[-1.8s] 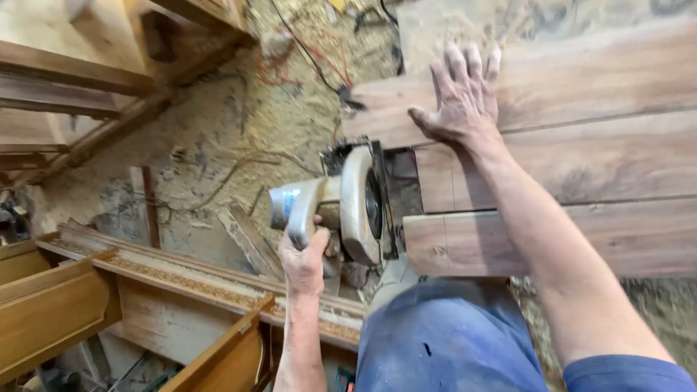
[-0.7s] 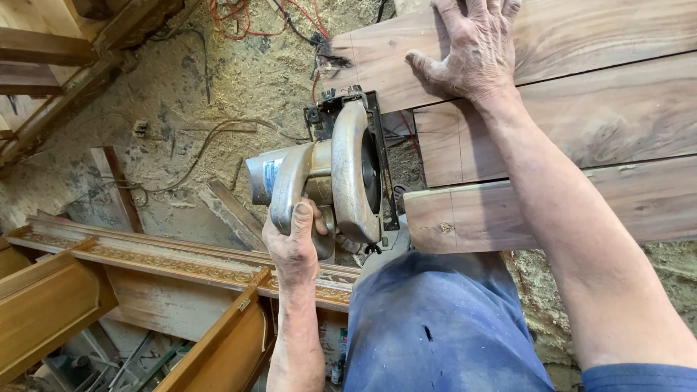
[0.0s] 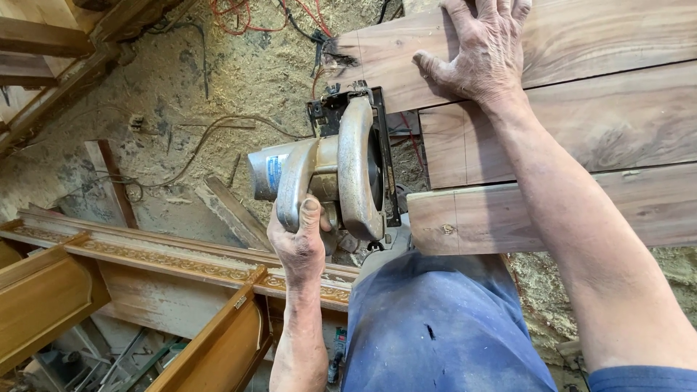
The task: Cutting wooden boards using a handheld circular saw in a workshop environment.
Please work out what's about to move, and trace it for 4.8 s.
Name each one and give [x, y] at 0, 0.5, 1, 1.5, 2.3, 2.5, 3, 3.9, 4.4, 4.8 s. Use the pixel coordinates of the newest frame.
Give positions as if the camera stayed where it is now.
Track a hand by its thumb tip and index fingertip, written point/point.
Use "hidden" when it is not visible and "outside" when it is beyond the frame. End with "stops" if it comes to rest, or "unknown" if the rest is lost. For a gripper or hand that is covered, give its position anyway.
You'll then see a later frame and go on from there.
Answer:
silver handheld circular saw: [327, 170] [325, 163] [323, 152] [320, 136] [319, 108] [318, 107] [318, 70] [310, 70] [306, 66] [307, 77]
wooden board with dark jagged end: [519, 44] [513, 42] [502, 43] [503, 44] [536, 35] [540, 34] [557, 34] [553, 27] [564, 24] [572, 22]
left hand: [312, 201]/[313, 199] [310, 193]/[312, 191] [308, 180]/[310, 183] [303, 162]/[303, 166] [288, 128]/[292, 137] [288, 129]/[286, 134] [276, 85]/[283, 99] [279, 83]/[280, 101] [279, 80]/[279, 85] [276, 91]/[271, 84]

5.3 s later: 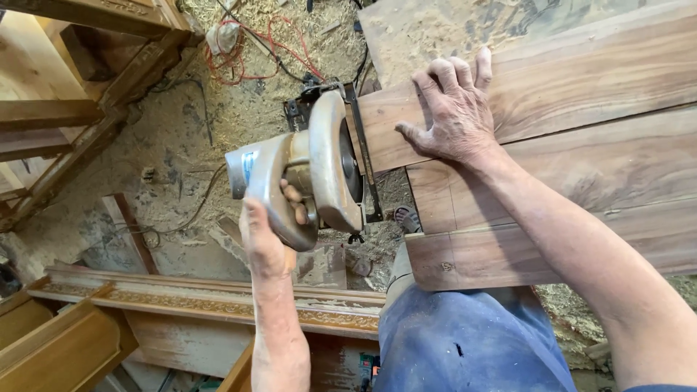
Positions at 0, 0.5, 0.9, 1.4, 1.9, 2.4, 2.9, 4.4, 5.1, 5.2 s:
silver handheld circular saw: [305, 164] [314, 203] [317, 288] [357, 312] [351, 299] [353, 293] [307, 267] [298, 222] [296, 220] [295, 217]
wooden board with dark jagged end: [528, 89] [513, 92] [462, 113] [431, 118] [454, 64] [432, 115] [438, 111] [451, 104] stops
left hand: [251, 206]/[282, 182] [280, 245]/[301, 227] [319, 310]/[325, 308] [355, 320]/[358, 323] [356, 310]/[364, 309] [360, 305]/[363, 307] [316, 312]/[312, 313] [291, 254]/[292, 257] [291, 250]/[290, 253] [292, 247]/[290, 248]
right hand: [397, 131]/[417, 79] [400, 130]/[418, 79] [406, 125]/[414, 85] [424, 162]/[368, 114] [395, 49]/[402, 42] [344, 100]/[357, 89] [391, 94]/[397, 70] [399, 94]/[400, 63] [398, 96]/[402, 69] [397, 96]/[402, 69]

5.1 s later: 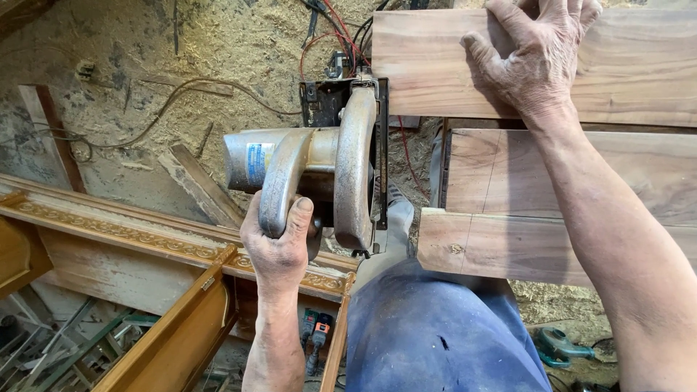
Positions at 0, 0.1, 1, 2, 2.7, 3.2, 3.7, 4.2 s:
silver handheld circular saw: [316, 164] [316, 160] [265, 279] [291, 264] [299, 255] [296, 262] [344, 273] [350, 263]
wooden board with dark jagged end: [539, 65] [539, 64] [512, 145] [652, 69] [506, 150] stops
wide wooden board: [572, 176] [572, 176] [572, 176] [572, 176] [626, 183] [562, 184] [557, 178] [554, 177]
left hand: [306, 200]/[299, 203] [308, 196]/[301, 197] [264, 283]/[266, 304] [277, 274]/[280, 279] [289, 256]/[291, 260] [281, 289]/[281, 277] [330, 300]/[330, 288] [338, 289]/[331, 283]
right hand: [466, 40]/[485, 4] [465, 39]/[485, 5] [424, 112]/[413, 92] [504, 29]/outside [475, 218]/[485, 151] [420, 209]/[433, 141] [426, 200]/[447, 135] [408, 187]/[449, 131]

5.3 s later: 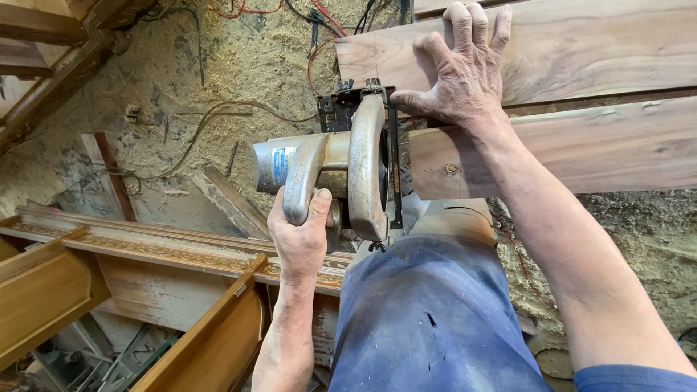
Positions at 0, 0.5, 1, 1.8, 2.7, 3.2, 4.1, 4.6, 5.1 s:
silver handheld circular saw: [332, 166] [332, 162] [331, 155] [330, 154] [327, 133] [325, 120] [332, 107] [331, 86] [333, 61]
wide wooden board: [523, 52] [519, 52] [513, 53] [521, 53] [525, 48] [531, 44] [565, 48] [584, 47] [612, 40]
left hand: [326, 191]/[320, 197] [326, 188]/[321, 192] [323, 181]/[317, 186] [323, 185]/[317, 188] [317, 160]/[311, 167] [314, 146]/[307, 156] [307, 124]/[299, 131] [301, 100]/[291, 105] [293, 61]/[292, 82]
right hand: [392, 100]/[421, 47] [387, 94]/[428, 22] [387, 89]/[428, 22] [387, 84]/[430, 18] [393, 81]/[429, 18] [395, 78]/[428, 21] [402, 81]/[430, 24] [399, 81]/[428, 23] [397, 77]/[427, 24]

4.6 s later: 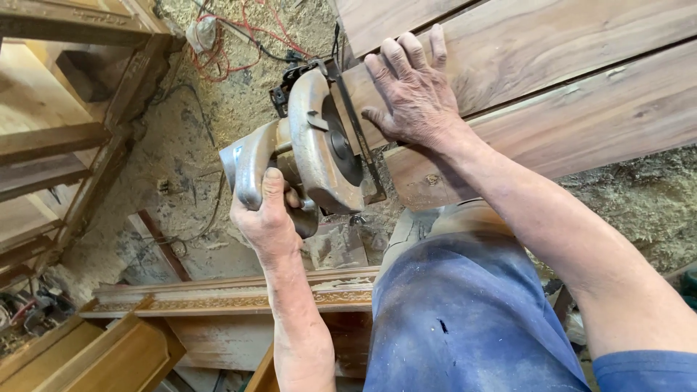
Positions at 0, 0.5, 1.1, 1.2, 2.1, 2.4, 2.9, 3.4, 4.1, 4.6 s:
silver handheld circular saw: [298, 147] [292, 127] [293, 240] [300, 254] [315, 266] [305, 276] [316, 268] [311, 247] [313, 235] [312, 231]
wide wooden board: [517, 48] [544, 33] [586, 4] [447, 88] stops
narrow wooden board with small knot: [544, 132] [544, 132] [544, 132] [544, 132] [536, 107] [517, 110] [589, 83] [500, 102] [475, 107] [476, 106]
left hand: [274, 170]/[270, 172] [256, 142]/[264, 155] [263, 252]/[270, 258] [275, 261]/[280, 270] [294, 275]/[293, 277] [288, 295]/[287, 287] [301, 296]/[294, 284] [301, 272]/[300, 267] [305, 259]/[300, 259] [305, 256]/[301, 258]
right hand: [365, 115]/[374, 58] [363, 112]/[374, 59] [356, 131]/[316, 77] [370, 121]/[324, 62] [484, 157]/[507, 99] [440, 183]/[441, 99] [412, 180]/[396, 132] [405, 171]/[368, 105] [401, 169]/[371, 109] [406, 168]/[372, 110]

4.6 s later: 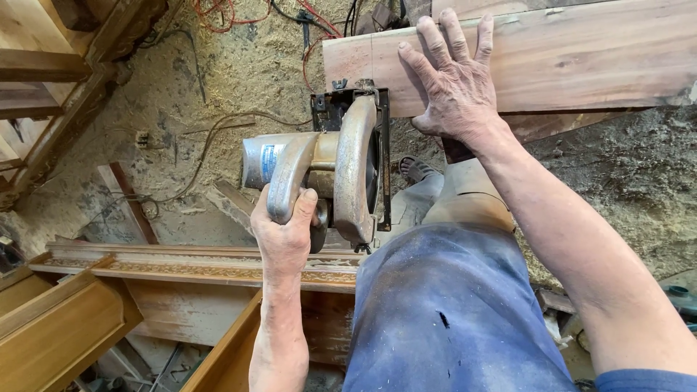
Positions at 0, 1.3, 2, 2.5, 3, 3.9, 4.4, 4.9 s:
silver handheld circular saw: [322, 166] [323, 163] [322, 157] [322, 150] [320, 145] [320, 140] [318, 134] [317, 125]
left hand: [312, 191]/[305, 195] [314, 189]/[306, 192] [311, 182]/[305, 186] [309, 176]/[303, 182] [307, 169]/[299, 180] [309, 168]/[302, 174] [306, 163]/[298, 169] [303, 152]/[295, 163]
right hand: [425, 124]/[403, 48] [428, 125]/[403, 49] [428, 122]/[404, 52] [430, 122]/[404, 57] stops

